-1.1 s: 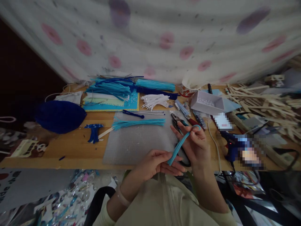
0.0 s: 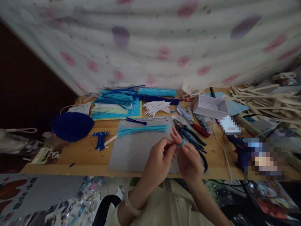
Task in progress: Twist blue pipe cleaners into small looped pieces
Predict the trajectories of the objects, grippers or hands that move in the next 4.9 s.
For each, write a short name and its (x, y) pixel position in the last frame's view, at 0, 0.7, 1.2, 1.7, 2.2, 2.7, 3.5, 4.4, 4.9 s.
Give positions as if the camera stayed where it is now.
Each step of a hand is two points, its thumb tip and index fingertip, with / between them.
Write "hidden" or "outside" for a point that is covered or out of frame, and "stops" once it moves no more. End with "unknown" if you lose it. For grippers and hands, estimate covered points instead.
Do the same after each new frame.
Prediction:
light blue pipe cleaner: (180, 143) (184, 145) (178, 151) (178, 152) (175, 154) (178, 159) (181, 154) (184, 161) (181, 159)
left hand: (176, 145)/(180, 146) (179, 147)/(185, 146) (169, 153)/(178, 152) (170, 154)/(177, 154) (168, 159)/(177, 158) (172, 164)/(181, 163) (176, 153)/(180, 156) (174, 162)/(184, 160) (171, 161)/(181, 158)
right hand: (183, 147)/(178, 141) (192, 145)/(182, 142) (183, 152)/(180, 155) (181, 152)/(174, 156) (180, 155)/(176, 159) (184, 164)/(182, 164) (187, 157)/(177, 153) (189, 164)/(186, 164) (190, 155)/(183, 154)

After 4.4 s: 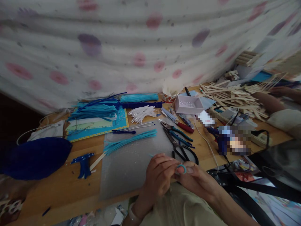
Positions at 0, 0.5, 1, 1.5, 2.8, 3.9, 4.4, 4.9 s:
light blue pipe cleaner: (181, 168) (178, 167) (170, 159) (167, 157) (156, 162) (155, 164) (157, 175) (160, 169)
left hand: (172, 172)/(181, 167) (169, 171)/(177, 165) (161, 163)/(169, 162) (166, 162)/(170, 160) (172, 160)/(172, 167) (169, 167)/(170, 179) (168, 170)/(167, 181) (161, 167)/(159, 181)
right hand: (186, 170)/(183, 170) (185, 161)/(178, 160) (211, 145)/(207, 159) (170, 156)/(172, 163) (173, 158)/(175, 162) (175, 168)/(176, 172) (174, 161)/(179, 177) (177, 157)/(180, 177)

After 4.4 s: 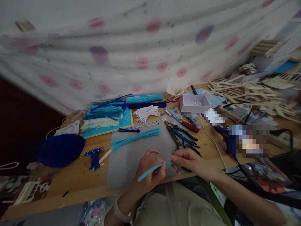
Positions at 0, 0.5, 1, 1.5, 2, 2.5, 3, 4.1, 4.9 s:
light blue pipe cleaner: (154, 168) (157, 163) (157, 164) (160, 176) (156, 166) (155, 167) (156, 165) (153, 165) (154, 171)
left hand: (164, 164)/(163, 175) (158, 161)/(156, 174) (151, 159)/(145, 174) (156, 171)/(155, 185) (152, 161)/(144, 176) (152, 167)/(146, 180) (151, 162)/(142, 174) (149, 163)/(142, 178) (150, 173)/(145, 181)
right hand: (170, 156)/(175, 172) (174, 152)/(177, 173) (181, 163)/(175, 165) (169, 153)/(184, 169) (176, 165)/(167, 165) (170, 148)/(176, 169) (174, 164)/(164, 162) (167, 163)/(167, 175) (167, 165)/(177, 180)

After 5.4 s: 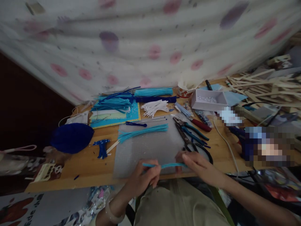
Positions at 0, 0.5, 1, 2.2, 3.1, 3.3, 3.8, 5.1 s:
light blue pipe cleaner: (165, 166) (166, 172) (171, 170) (165, 168) (167, 156) (168, 150) (168, 158) (171, 154)
left hand: (161, 168)/(153, 180) (162, 171)/(154, 184) (162, 172)/(157, 179) (154, 171)/(150, 178) (155, 153)/(148, 163) (156, 148)/(150, 158) (158, 162)/(155, 171) (159, 153)/(154, 163)
right hand: (180, 157)/(180, 174) (181, 174)/(183, 183) (186, 158)/(190, 178) (183, 158)/(181, 175) (192, 166)/(180, 158) (185, 154)/(178, 150) (183, 147)/(185, 163) (194, 155)/(186, 153)

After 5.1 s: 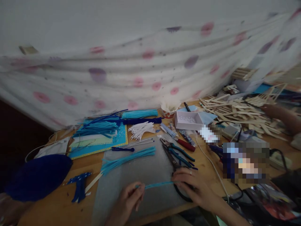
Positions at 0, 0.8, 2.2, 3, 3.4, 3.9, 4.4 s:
light blue pipe cleaner: (158, 185) (163, 188) (159, 194) (166, 203) (162, 177) (168, 187) (168, 199)
right hand: (179, 183)/(172, 181) (187, 185)/(176, 183) (175, 192)/(177, 191) (202, 202)/(187, 194) (180, 178)/(178, 188) (180, 170)/(176, 187) (185, 195)/(185, 199)

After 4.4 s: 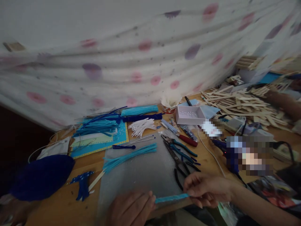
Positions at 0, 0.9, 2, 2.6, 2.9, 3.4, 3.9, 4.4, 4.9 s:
light blue pipe cleaner: (171, 198) (164, 180) (166, 167) (167, 174) (159, 172) (154, 162) (160, 162) (155, 165) (131, 143)
left hand: (150, 219)/(154, 200) (141, 176)/(144, 184) (148, 168)/(147, 172) (153, 185)/(156, 183) (145, 180)/(150, 174) (147, 162)/(150, 155) (155, 164)/(160, 163) (151, 169)/(158, 166) (129, 143)/(133, 143)
right hand: (189, 194)/(188, 197) (189, 176)/(181, 176) (179, 164)/(178, 163) (177, 164)/(179, 167) (171, 162)/(173, 165) (162, 157)/(163, 161) (163, 160)/(160, 160) (158, 163)/(153, 166) (176, 159)/(175, 157)

